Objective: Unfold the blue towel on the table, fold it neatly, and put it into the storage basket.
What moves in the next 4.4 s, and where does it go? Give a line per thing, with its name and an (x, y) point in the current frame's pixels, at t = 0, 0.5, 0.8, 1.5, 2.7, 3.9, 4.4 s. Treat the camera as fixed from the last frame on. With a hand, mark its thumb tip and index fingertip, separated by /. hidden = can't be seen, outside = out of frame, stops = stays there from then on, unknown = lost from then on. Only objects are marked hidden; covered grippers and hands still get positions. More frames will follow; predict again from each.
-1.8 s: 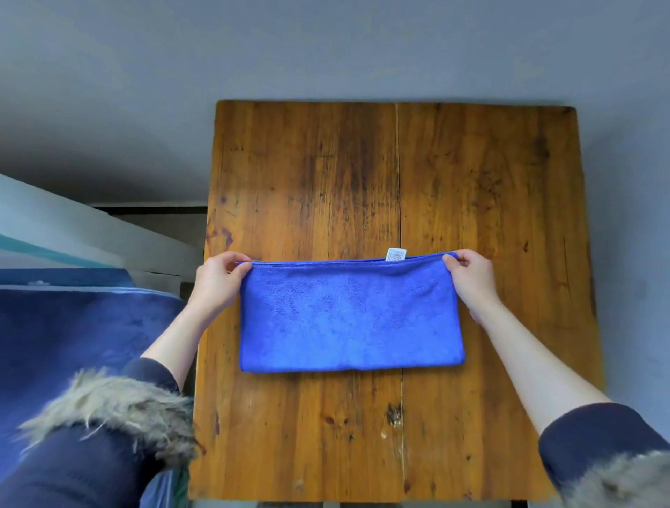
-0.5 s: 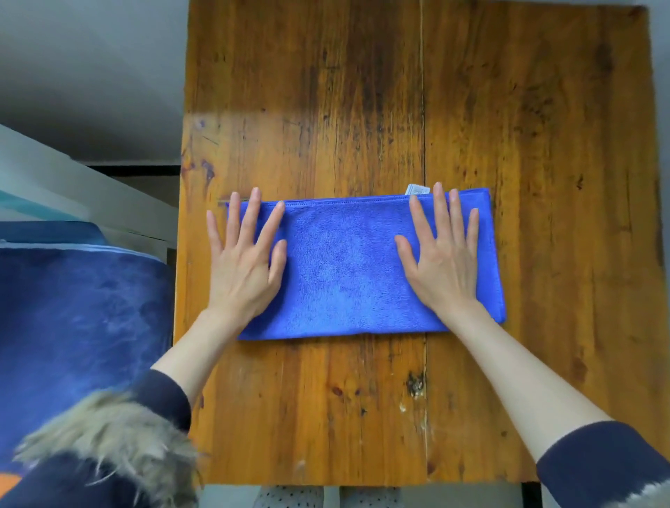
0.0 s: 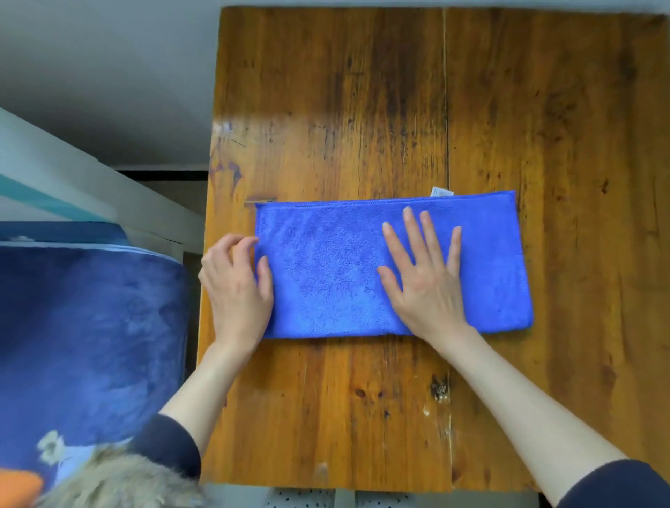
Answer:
blue towel: (390, 267) (391, 267) (352, 248) (364, 256) (432, 263) (422, 259) (420, 261)
left hand: (261, 259)/(252, 242) (266, 258)/(258, 264) (232, 207)/(228, 209) (312, 210)/(308, 200) (407, 274)/(401, 237) (407, 273)/(409, 235) (382, 274)/(392, 247)
right hand: (382, 264)/(389, 223) (349, 279)/(356, 245) (347, 249)/(358, 210) (420, 286)/(421, 256) (473, 282)/(481, 297) (459, 253)/(474, 219) (461, 281)/(480, 255)

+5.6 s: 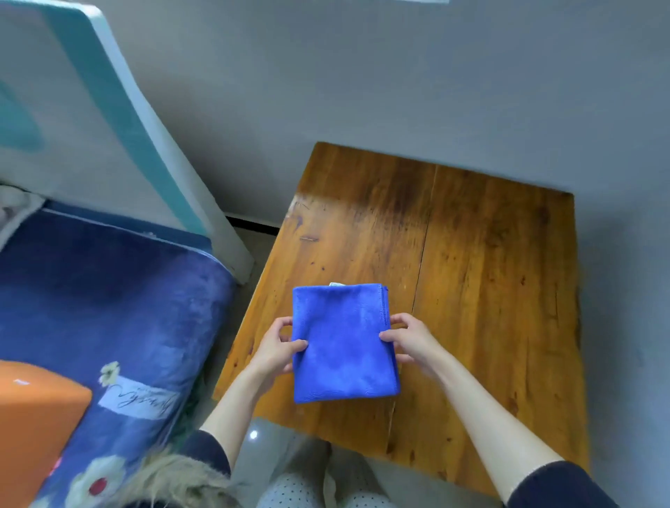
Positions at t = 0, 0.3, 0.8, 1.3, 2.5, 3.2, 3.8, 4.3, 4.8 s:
blue towel: (343, 342) (241, 346) outside outside outside outside outside outside hidden
left hand: (306, 340)/(301, 321) (196, 365)/(189, 341) outside outside outside (23, 432)/outside outside outside outside
right hand: (380, 333)/(383, 320) (284, 324)/(281, 308) outside outside outside (48, 398)/(1, 385) outside outside outside

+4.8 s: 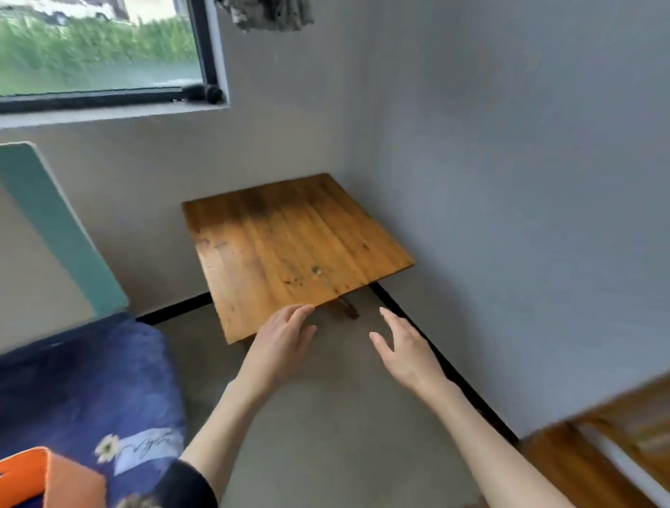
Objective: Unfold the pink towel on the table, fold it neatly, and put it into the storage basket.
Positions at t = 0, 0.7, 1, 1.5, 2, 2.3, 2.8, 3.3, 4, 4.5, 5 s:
left hand: (315, 324)/(312, 302) outside outside outside outside outside outside outside unknown
right hand: (371, 329)/(379, 304) outside outside unknown

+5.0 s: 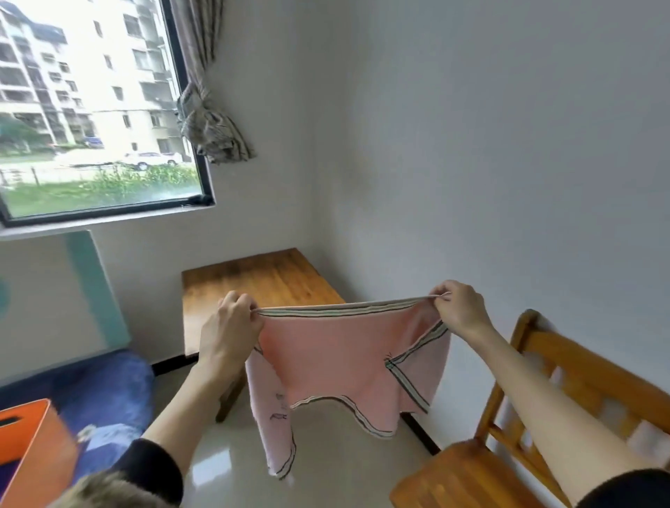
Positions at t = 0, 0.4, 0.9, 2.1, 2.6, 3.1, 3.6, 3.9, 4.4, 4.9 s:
pink towel with striped border: (340, 363) (286, 328) (268, 298) (264, 279) (260, 290) (244, 280) (245, 286) (246, 288) (249, 289) (251, 298)
left hand: (254, 308)/(254, 308) (201, 291)/(202, 290) (210, 278)/(209, 283) (220, 269)/(222, 270) (225, 308)/(221, 301) (185, 288)/(185, 290) (198, 296)/(198, 295) (198, 292)/(193, 290) (219, 292)/(215, 286) (274, 287)/(273, 281)
right hand: (441, 299)/(427, 298) (346, 258)/(341, 264) (317, 255)/(313, 257) (282, 251)/(283, 251) (244, 295)/(245, 290) (234, 301)/(241, 291) (228, 302)/(233, 292) (230, 302)/(234, 291) (245, 290)/(247, 285) (296, 271)/(298, 272)

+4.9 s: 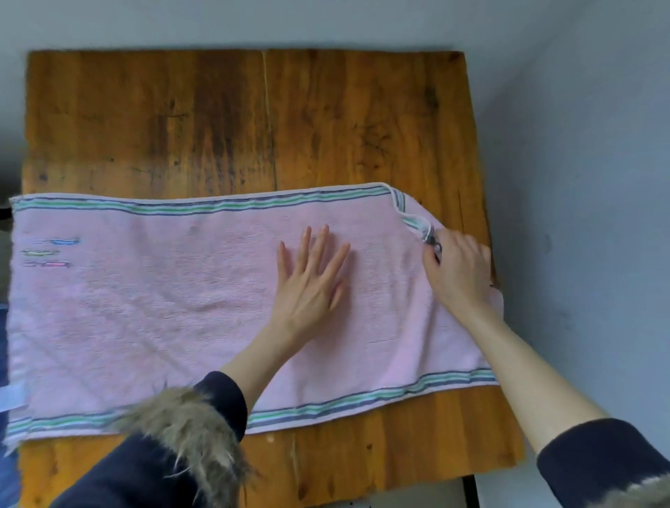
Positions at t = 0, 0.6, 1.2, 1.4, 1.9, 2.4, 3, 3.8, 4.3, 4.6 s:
pink towel with striped border: (256, 309) (265, 308) (273, 307) (267, 309) (230, 328) (74, 376) (121, 335) (234, 341) (247, 378) (248, 375)
left hand: (338, 282)/(342, 246) (360, 271)/(356, 240) (505, 316)/(467, 318) (457, 311)/(456, 319) (302, 315)/(301, 332) outside (28, 382)/(38, 353) (202, 355)/(187, 307) (127, 305)/(153, 268) (141, 286)/(143, 275)
right hand: (431, 244)/(434, 244) (477, 205)/(470, 208) (457, 217)/(458, 212) (464, 207)/(457, 203) (369, 164)/(369, 168) (22, 197)/(22, 204) (141, 273)/(145, 233) (292, 356)/(309, 314) (317, 257)/(318, 236) (317, 257)/(324, 242)

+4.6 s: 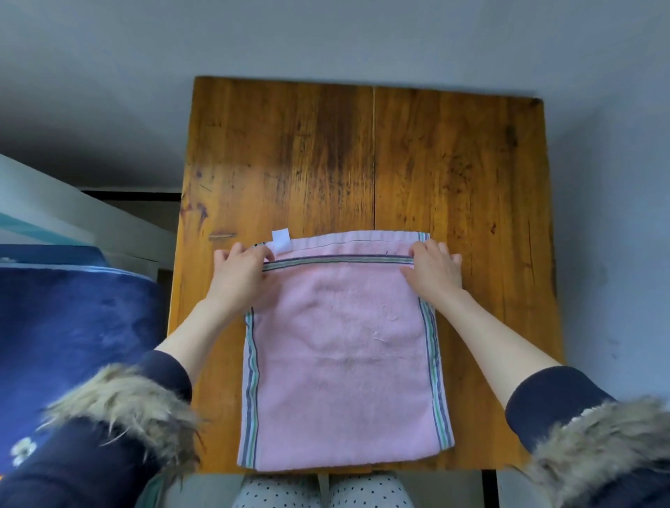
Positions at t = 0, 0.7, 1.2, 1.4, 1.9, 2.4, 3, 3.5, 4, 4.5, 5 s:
pink towel with striped border: (343, 350) (345, 345) (344, 344) (344, 345) (338, 316) (360, 194) (362, 251) (334, 139) (347, 168) (340, 345) (350, 350)
left hand: (267, 267)/(268, 259) (263, 243)/(265, 248) (270, 256)/(260, 249) (273, 255)/(262, 257) (219, 207)/(226, 220) (74, 97)/(62, 53) unknown
right hand: (405, 261)/(410, 250) (423, 236)/(421, 237) (410, 238)/(413, 242) (405, 243)/(409, 246) (478, 209)/(474, 220) outside unknown

